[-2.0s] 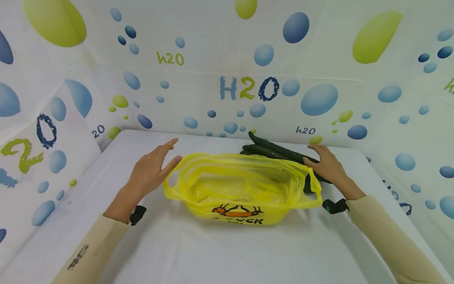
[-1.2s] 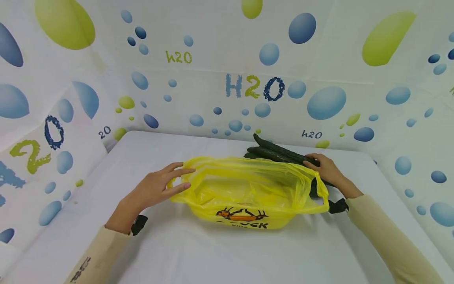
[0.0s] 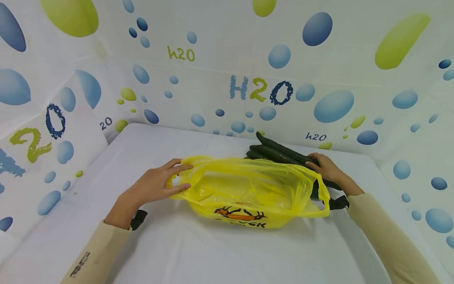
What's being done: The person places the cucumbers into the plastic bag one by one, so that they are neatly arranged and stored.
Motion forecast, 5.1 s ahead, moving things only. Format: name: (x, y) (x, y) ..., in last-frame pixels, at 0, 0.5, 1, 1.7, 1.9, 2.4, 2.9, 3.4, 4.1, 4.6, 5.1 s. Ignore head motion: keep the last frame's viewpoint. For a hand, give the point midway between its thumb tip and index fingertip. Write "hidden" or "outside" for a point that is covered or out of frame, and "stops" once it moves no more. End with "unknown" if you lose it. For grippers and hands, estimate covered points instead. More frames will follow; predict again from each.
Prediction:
long green cucumber with curved tip: (287, 151) (286, 152) (290, 151) (290, 146) (289, 144) (284, 140) (274, 142) (263, 145) (243, 164) (238, 180) (241, 190)
left hand: (185, 178) (186, 179) (186, 180) (189, 181) (189, 181) (189, 181) (191, 182) stops
right hand: (301, 160) (300, 158) (305, 157) (308, 155) (307, 155) (306, 152) (300, 156) (293, 160) (272, 175) (262, 186) (262, 193)

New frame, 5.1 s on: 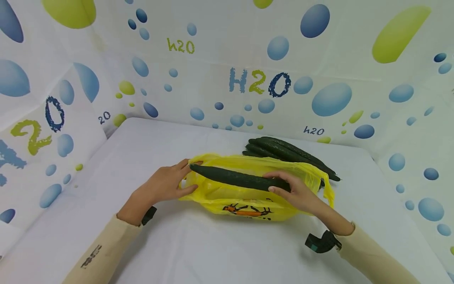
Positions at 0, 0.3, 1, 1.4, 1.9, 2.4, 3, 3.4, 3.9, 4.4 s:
long green cucumber with curved tip: (241, 180) (243, 184) (244, 189) (244, 191) stops
right hand: (262, 182) (262, 186) (256, 189) (256, 192) (258, 192) (262, 191) (269, 185) (282, 179) (293, 172) (300, 165)

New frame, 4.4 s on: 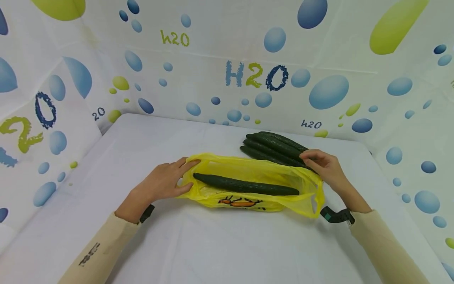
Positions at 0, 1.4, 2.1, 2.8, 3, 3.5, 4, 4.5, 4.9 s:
dark green cucumber: (285, 144) (285, 145) (285, 145) (287, 146) (289, 146) (289, 143) (280, 145) (265, 151) (251, 166)
right hand: (298, 160) (292, 155) (293, 155) (298, 154) (301, 154) (303, 151) (298, 154) (288, 163) (273, 176)

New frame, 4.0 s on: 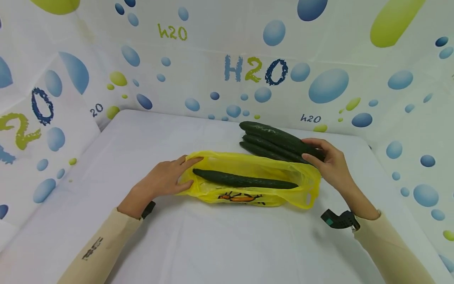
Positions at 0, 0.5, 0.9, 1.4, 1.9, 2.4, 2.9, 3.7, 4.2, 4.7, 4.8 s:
dark green cucumber: (279, 139) (265, 145) (251, 161) (239, 177) (240, 176) (245, 169) (247, 167) (247, 171) stops
right hand: (298, 148) (288, 157) (273, 170) (257, 181) (252, 179) (253, 173) (250, 171) (250, 174) (251, 176) (255, 176) (258, 174)

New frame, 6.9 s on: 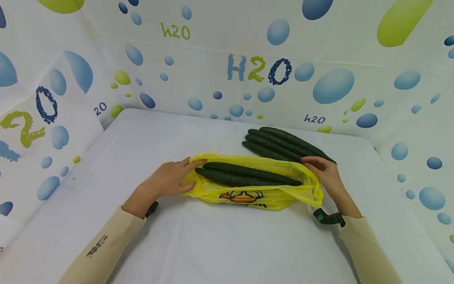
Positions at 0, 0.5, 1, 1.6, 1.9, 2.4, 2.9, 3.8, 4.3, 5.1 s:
thick dark green cucumber: (273, 155) (273, 155) (273, 155) (275, 157) (277, 157) (281, 153) (288, 144) (279, 139) (260, 152) (250, 176)
right hand: (298, 163) (293, 166) (292, 167) (291, 168) (291, 166) (295, 164) (301, 157) (294, 160) (278, 169) (265, 181)

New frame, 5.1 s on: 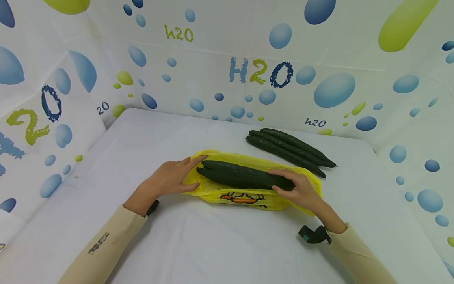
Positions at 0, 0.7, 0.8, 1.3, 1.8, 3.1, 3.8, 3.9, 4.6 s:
right hand: (265, 181) (263, 182) (263, 182) (265, 181) (268, 181) (292, 166) (297, 163) (296, 164) (289, 162)

